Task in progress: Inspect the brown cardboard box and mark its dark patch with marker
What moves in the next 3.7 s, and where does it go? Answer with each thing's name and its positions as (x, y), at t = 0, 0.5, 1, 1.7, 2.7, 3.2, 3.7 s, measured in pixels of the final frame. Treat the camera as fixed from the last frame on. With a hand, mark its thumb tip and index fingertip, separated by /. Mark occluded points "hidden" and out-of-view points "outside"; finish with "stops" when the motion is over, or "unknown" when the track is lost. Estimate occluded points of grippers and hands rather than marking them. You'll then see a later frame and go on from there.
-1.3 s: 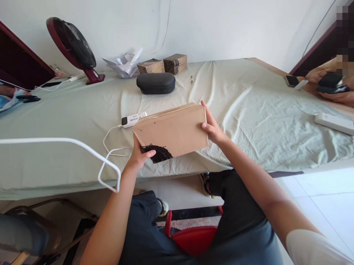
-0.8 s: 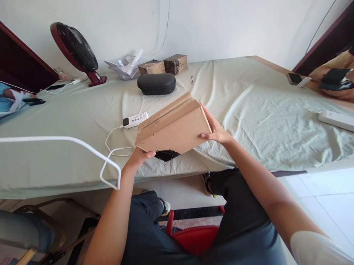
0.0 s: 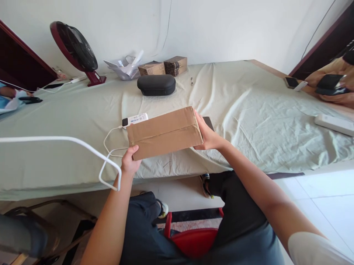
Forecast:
brown cardboard box with dark patch: (165, 133) (162, 136) (161, 139) (165, 139) (179, 115) (176, 118) (155, 136)
left hand: (137, 143)/(143, 130) (136, 141)/(136, 127) (135, 144)/(127, 124) (145, 143)/(135, 126) unknown
right hand: (191, 150)/(190, 109) (190, 156)/(189, 109) (187, 137)/(188, 109) (188, 136)/(188, 114) (207, 115)/(197, 117) (210, 112)/(194, 116) (179, 131)/(177, 128)

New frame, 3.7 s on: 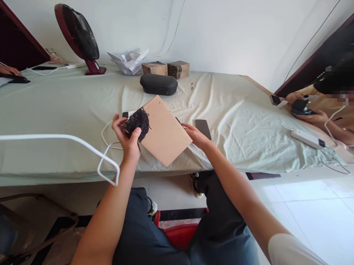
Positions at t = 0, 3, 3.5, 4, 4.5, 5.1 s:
brown cardboard box with dark patch: (159, 130) hidden (158, 126) (159, 126) (163, 123) (164, 121)
black marker pen: hidden (194, 120) (210, 107) (209, 113) (203, 119) (202, 135)
right hand: (181, 129)/(178, 126) (204, 115)/(191, 116) (216, 97)/(202, 98) (197, 106)/(192, 107) (187, 113)/(185, 115) (182, 127)/(185, 127)

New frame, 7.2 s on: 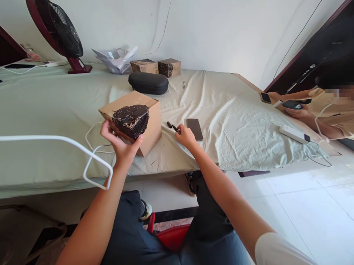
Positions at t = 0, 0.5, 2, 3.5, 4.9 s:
brown cardboard box with dark patch: (131, 121) (131, 122) (134, 121) (136, 120) (138, 119)
black marker pen: (177, 130) (174, 129) (172, 127) (170, 124) (172, 121)
small black marker cap: (169, 124) (169, 124) (166, 121) (167, 116) (167, 115)
smartphone with dark screen: (195, 129) (195, 129) (195, 129) (195, 129) (190, 107)
right hand: (177, 134)/(176, 129) (174, 131)/(174, 130) (172, 130)/(173, 129) (173, 131)/(172, 129) (195, 102)/(184, 102)

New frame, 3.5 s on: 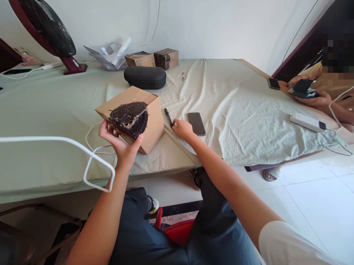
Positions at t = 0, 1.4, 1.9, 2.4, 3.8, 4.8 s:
brown cardboard box with dark patch: (132, 119) (134, 117) (126, 117) (125, 116) (140, 94) (141, 95)
smartphone with dark screen: (196, 124) (189, 101) (155, 109) (152, 110) (195, 134) (195, 134)
left hand: (144, 136)/(107, 121) (144, 136)/(110, 121) (144, 134)/(111, 118) (146, 133)/(115, 116) unknown
right hand: (174, 127)/(173, 125) (195, 94)/(183, 95) (165, 99)/(140, 98) (166, 97)/(140, 100) (173, 119)/(172, 96) (185, 102)/(197, 71)

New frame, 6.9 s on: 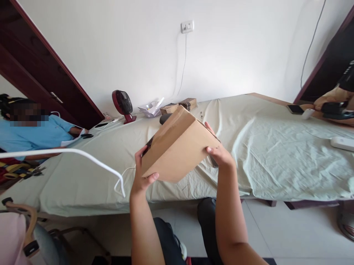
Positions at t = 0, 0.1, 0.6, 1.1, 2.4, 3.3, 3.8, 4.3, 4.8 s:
brown cardboard box with dark patch: (178, 145) (185, 144) (190, 146) (183, 142) (185, 152) (186, 151) (185, 151) (176, 140) (200, 150)
left hand: (159, 172)/(146, 148) (165, 171)/(155, 149) (172, 174)/(159, 145) (172, 170)/(158, 142) (164, 159)/(162, 146) (169, 160)/(165, 148) (144, 150)/(149, 148) unknown
right hand: (205, 145)/(207, 121) (206, 147)/(211, 118) (205, 154)/(205, 120) (209, 141)/(207, 121) (204, 144)/(204, 124) (211, 149)/(210, 121) (214, 152)/(211, 121) (208, 138)/(208, 121) (214, 142)/(220, 116)

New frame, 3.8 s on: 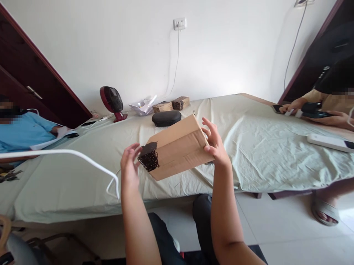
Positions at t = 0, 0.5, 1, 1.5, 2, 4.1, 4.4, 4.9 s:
brown cardboard box with dark patch: (176, 148) (167, 138) (191, 147) (177, 145) (163, 148) (166, 154) (170, 152) (173, 144)
right hand: (203, 148)/(201, 119) (198, 135)/(199, 119) (204, 138)/(210, 113) (194, 158)/(192, 124) (180, 162)/(179, 127) (198, 146)/(187, 127) (205, 128)/(190, 125) (199, 136)/(197, 119)

